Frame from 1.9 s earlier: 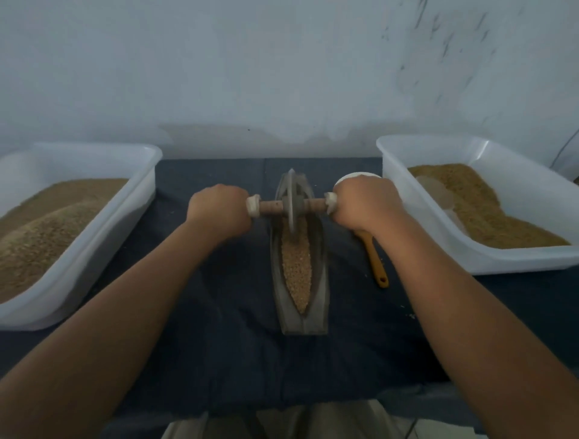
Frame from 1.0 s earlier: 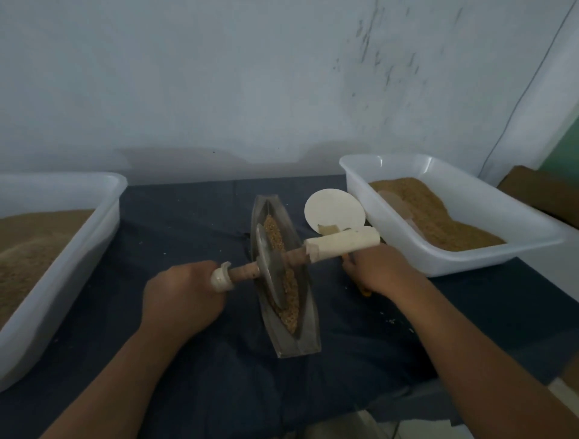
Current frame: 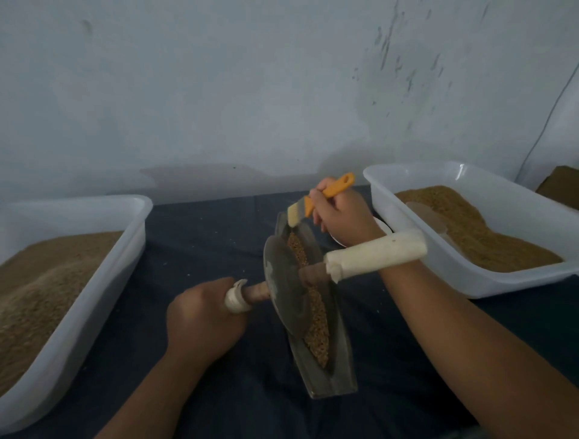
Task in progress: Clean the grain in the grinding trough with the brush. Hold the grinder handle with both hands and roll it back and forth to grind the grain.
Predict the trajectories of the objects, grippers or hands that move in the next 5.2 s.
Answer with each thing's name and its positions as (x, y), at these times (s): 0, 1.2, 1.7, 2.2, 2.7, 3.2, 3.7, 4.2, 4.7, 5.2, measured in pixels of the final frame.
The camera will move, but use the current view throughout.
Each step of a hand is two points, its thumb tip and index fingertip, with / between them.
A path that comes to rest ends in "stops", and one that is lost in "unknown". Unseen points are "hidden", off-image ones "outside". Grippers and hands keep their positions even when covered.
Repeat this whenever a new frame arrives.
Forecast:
metal grinding wheel with wooden handle: (289, 284) (284, 271) (280, 254) (280, 255) (281, 255) (282, 256) (280, 255) (294, 267) (300, 279) (305, 276)
orange-handled brush: (319, 196) (359, 208) (350, 296) (330, 281) (332, 280) (368, 284) (382, 285) (395, 311) stops
left hand: (243, 298)/(231, 312) (245, 291)/(236, 302) (244, 282)/(236, 295) (244, 282)/(236, 297) (244, 279)/(234, 298) (244, 279)/(234, 299) (242, 278)/(233, 298) (248, 278)/(234, 306) (255, 285)/(234, 303) (253, 293)/(235, 292)
right hand: (314, 193)/(316, 208) (368, 207)/(362, 210) (338, 270)/(338, 292) (317, 264)/(327, 286) (320, 259)/(325, 281) (361, 257)/(358, 276) (376, 289)/(373, 261) (369, 279)/(368, 240) (350, 274)/(356, 270) (347, 277)/(358, 280)

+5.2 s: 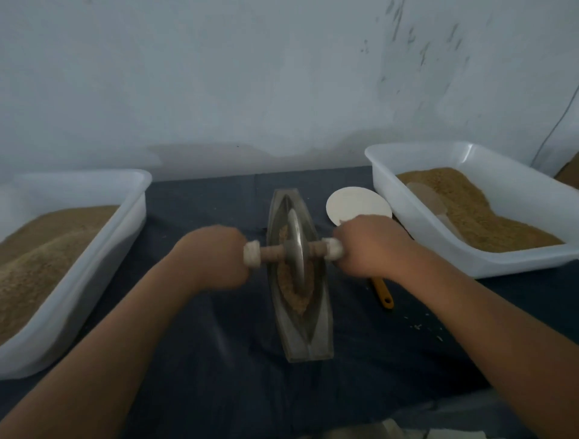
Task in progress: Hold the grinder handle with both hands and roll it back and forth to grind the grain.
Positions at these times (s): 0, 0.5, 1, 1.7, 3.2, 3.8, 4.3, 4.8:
metal grinding wheel with wooden handle: (296, 252) (295, 240) (300, 228) (303, 264) (295, 227) (298, 233) (290, 227) (292, 222)
left hand: (245, 266)/(227, 264) (248, 252)/(234, 254) (252, 234)/(241, 232) (240, 277)/(226, 276) (251, 240)/(240, 240) (249, 246)/(238, 244) (250, 243)/(237, 245) (251, 236)/(237, 238)
right hand: (338, 254)/(349, 258) (333, 243)/(344, 247) (340, 247)/(348, 246) (360, 283)/(370, 283) (335, 228)/(349, 235) (333, 234)/(349, 242) (329, 221)/(346, 229) (323, 216)/(341, 225)

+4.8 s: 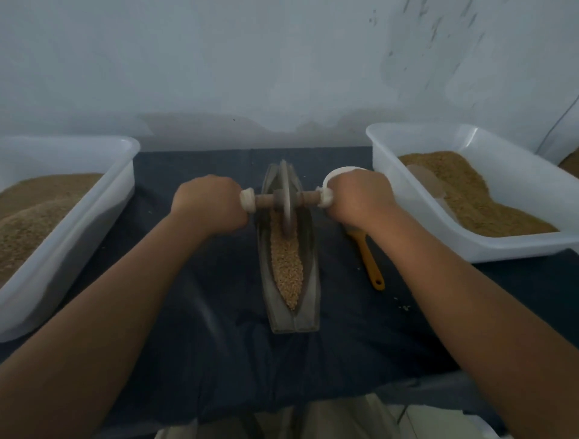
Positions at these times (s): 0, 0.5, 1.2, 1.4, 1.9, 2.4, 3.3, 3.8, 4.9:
metal grinding wheel with wooden handle: (286, 199) (280, 196) (284, 237) (285, 222) (287, 232) (292, 241) (280, 206) (283, 198) (278, 201)
left hand: (243, 212)/(228, 213) (243, 208)/(229, 211) (231, 253)/(214, 254) (238, 234)/(221, 235) (234, 246)/(216, 248) (231, 253)/(213, 252) (239, 222)/(224, 227) (242, 211)/(227, 211) (240, 215)/(226, 218)
right hand: (318, 194)/(337, 205) (325, 197)/(335, 199) (336, 242)/(350, 243) (326, 224)/(344, 229) (331, 238)/(346, 241) (333, 252)/(352, 255) (323, 202)/(334, 207) (321, 196)/(333, 203) (322, 199)/(325, 202)

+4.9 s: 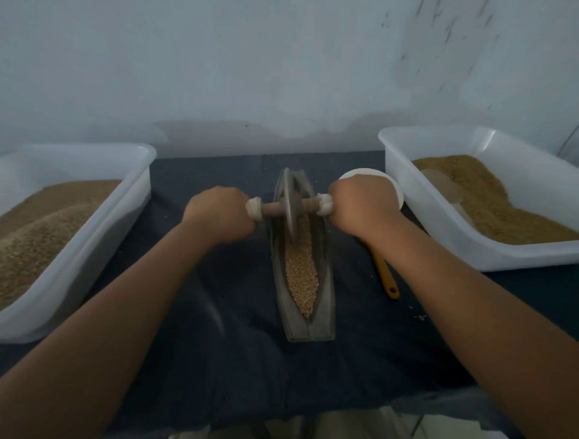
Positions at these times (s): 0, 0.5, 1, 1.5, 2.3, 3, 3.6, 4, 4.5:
metal grinding wheel with wooden handle: (290, 206) (297, 202) (301, 213) (300, 225) (298, 211) (305, 252) (307, 244) (301, 241) (302, 239)
left hand: (253, 220)/(238, 223) (253, 212)/(239, 214) (254, 219)/(236, 222) (250, 233)/(231, 234) (253, 217)/(235, 220) (246, 258)/(222, 262) (249, 244)/(228, 248) stops
right hand: (334, 204)/(338, 207) (331, 201)/(346, 210) (332, 211)/(353, 222) (337, 230)/(356, 236) (335, 212)/(350, 220) (355, 268)/(365, 268) (360, 275)/(367, 273) (355, 263)/(366, 262) (352, 259)/(362, 260)

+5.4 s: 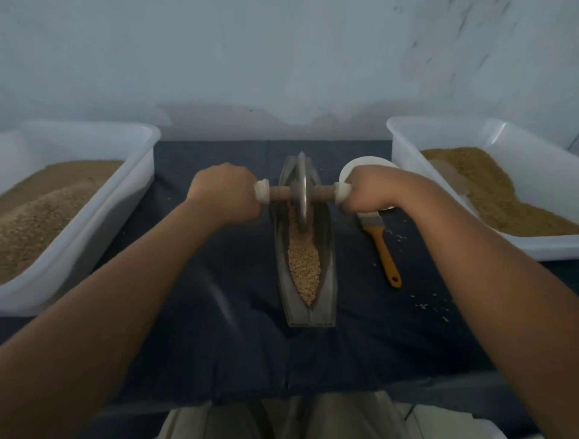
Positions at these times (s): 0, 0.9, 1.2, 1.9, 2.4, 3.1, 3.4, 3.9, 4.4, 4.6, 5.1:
metal grinding wheel with wooden handle: (302, 193) (306, 192) (307, 227) (304, 208) (311, 213) (306, 190) (307, 233) (311, 237) (301, 237) (305, 208) (310, 213)
left hand: (255, 201)/(242, 203) (260, 198)/(244, 199) (251, 235)/(229, 235) (253, 216)/(235, 219) (256, 214)/(240, 215) (260, 195)/(247, 196) (251, 244)/(231, 246) (248, 241)/(227, 241) (247, 246)/(225, 250) (257, 212)/(238, 217) (255, 217)/(239, 218)
right hand: (343, 213)/(355, 211) (342, 214)/(353, 213) (356, 254)/(365, 254) (344, 229)/(356, 227) (347, 239)/(357, 235) (336, 211)/(348, 208) (350, 254)/(361, 254) (355, 262)/(360, 264) (352, 250)/(366, 253) (338, 223)/(352, 227) (340, 224)/(357, 233)

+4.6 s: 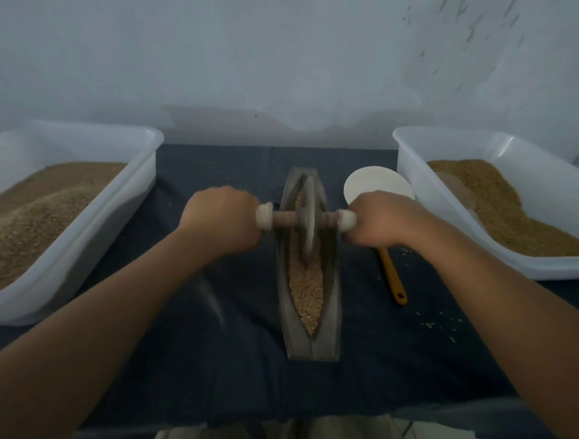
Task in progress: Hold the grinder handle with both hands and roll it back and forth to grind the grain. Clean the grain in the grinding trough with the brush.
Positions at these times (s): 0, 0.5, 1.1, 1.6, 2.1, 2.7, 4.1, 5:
metal grinding wheel with wooden handle: (308, 219) (313, 224) (312, 196) (307, 222) (315, 239) (302, 242) (286, 234) (275, 214)
orange-handled brush: (387, 263) (387, 263) (387, 263) (387, 263) (387, 263) (387, 263) (329, 176) (371, 184)
left hand: (259, 222)/(239, 226) (257, 226)/(241, 227) (271, 199)/(250, 199) (255, 231)/(237, 235) (251, 244)/(235, 244) (256, 243)/(234, 254) (250, 242)/(232, 255) (241, 236)/(238, 236)
right hand: (342, 235)/(356, 239) (344, 236)/(361, 246) (341, 205)/(353, 214) (342, 224)/(359, 233) (347, 246)/(369, 257) (346, 223)/(344, 221) (317, 167)/(326, 179) (354, 174)/(354, 188)

